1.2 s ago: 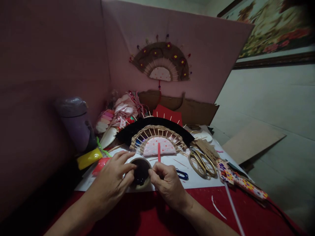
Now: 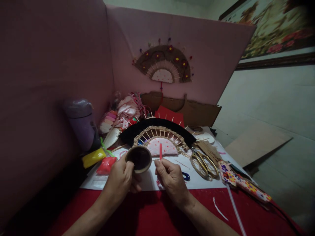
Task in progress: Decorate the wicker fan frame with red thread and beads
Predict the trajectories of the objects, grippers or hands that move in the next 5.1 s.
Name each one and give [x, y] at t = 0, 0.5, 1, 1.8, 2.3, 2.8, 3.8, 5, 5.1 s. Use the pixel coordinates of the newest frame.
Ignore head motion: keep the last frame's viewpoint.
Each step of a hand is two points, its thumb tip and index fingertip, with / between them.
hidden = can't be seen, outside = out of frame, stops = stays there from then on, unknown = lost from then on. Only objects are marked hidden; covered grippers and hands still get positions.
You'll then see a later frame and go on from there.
small brown cup of beads: [139, 161] [138, 159] [137, 159] [138, 161] [140, 162] [143, 165] [143, 168] [141, 173] [142, 172]
left hand: [136, 163]/[137, 162] [136, 162]/[138, 160] [136, 161]/[137, 161] [137, 161]/[138, 162] [137, 163]/[140, 163] [138, 167]/[142, 164] [136, 164]/[139, 159] [143, 156]/[146, 157] [144, 156]/[147, 158]
right hand: [156, 161]/[157, 175] [156, 161]/[157, 176] [156, 161]/[158, 176] [156, 162]/[158, 176] [156, 162]/[158, 176] [153, 164]/[157, 177] [152, 165]/[157, 179] stops

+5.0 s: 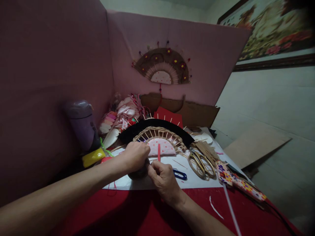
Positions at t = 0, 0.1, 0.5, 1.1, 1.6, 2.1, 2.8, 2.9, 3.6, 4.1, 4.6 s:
small brown cup of beads: [139, 172] [140, 171] [142, 171] [146, 170] [148, 159] [148, 165] [148, 165] [147, 152] [130, 146] stops
red thread: [159, 157] [159, 157] [159, 156] [159, 154] [160, 152] [159, 151] [158, 158] stops
left hand: [142, 156]/[144, 157] [143, 156]/[145, 158] [142, 161]/[147, 162] [147, 157]/[150, 154] [140, 149]/[144, 151] [152, 145]/[157, 142] [150, 153]/[152, 151] [150, 157]/[153, 154] [139, 146]/[141, 144] [159, 148]/[160, 148] [159, 151]/[160, 153]
right hand: [149, 165]/[154, 177] [149, 165]/[154, 177] [151, 163]/[155, 173] [152, 162]/[155, 171] [154, 157]/[158, 168] [155, 150]/[157, 164] [162, 148]/[162, 151] [161, 148]/[162, 152] [158, 153]/[159, 157] [166, 153]/[163, 156] [163, 157]/[162, 165]

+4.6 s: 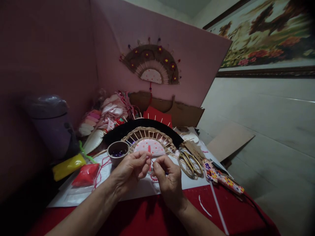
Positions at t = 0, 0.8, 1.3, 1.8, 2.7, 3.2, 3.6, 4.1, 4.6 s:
right hand: [155, 162]/[154, 171] [159, 209]/[153, 208] unknown

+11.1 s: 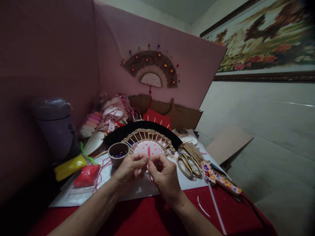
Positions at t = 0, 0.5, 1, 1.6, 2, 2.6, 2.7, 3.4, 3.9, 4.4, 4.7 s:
right hand: [149, 161]/[149, 167] [149, 161]/[149, 164] [149, 161]/[149, 166] [149, 161]/[149, 166] [149, 162]/[149, 164] [149, 162]/[149, 162] [149, 162]/[149, 161] stops

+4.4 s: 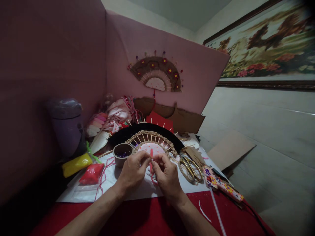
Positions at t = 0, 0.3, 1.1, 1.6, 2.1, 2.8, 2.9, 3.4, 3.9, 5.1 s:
small brown cup of beads: [123, 155] [123, 155] [123, 155] [123, 155] [123, 155] [123, 155] [123, 155] [123, 155] [123, 155] [165, 121]
red thread: [152, 163] [152, 163] [151, 164] [151, 164] [151, 165] [152, 165] [152, 164] [152, 164] [153, 163] [153, 154]
left hand: [152, 160]/[153, 163] [151, 161]/[150, 164] [149, 158]/[149, 163] [150, 154]/[151, 158] [152, 155]/[154, 158] [154, 159]/[158, 164] [152, 158]/[157, 163] [158, 161]/[156, 165] [161, 168]/[158, 172] [165, 123]/[166, 125]
right hand: [153, 161]/[152, 160] [152, 161]/[151, 161] [152, 160]/[153, 162] [152, 161]/[149, 157] [154, 158]/[154, 162] [156, 156]/[157, 158] [156, 156]/[158, 158] [154, 156]/[158, 160] [157, 154]/[157, 158] [147, 165]/[144, 165]

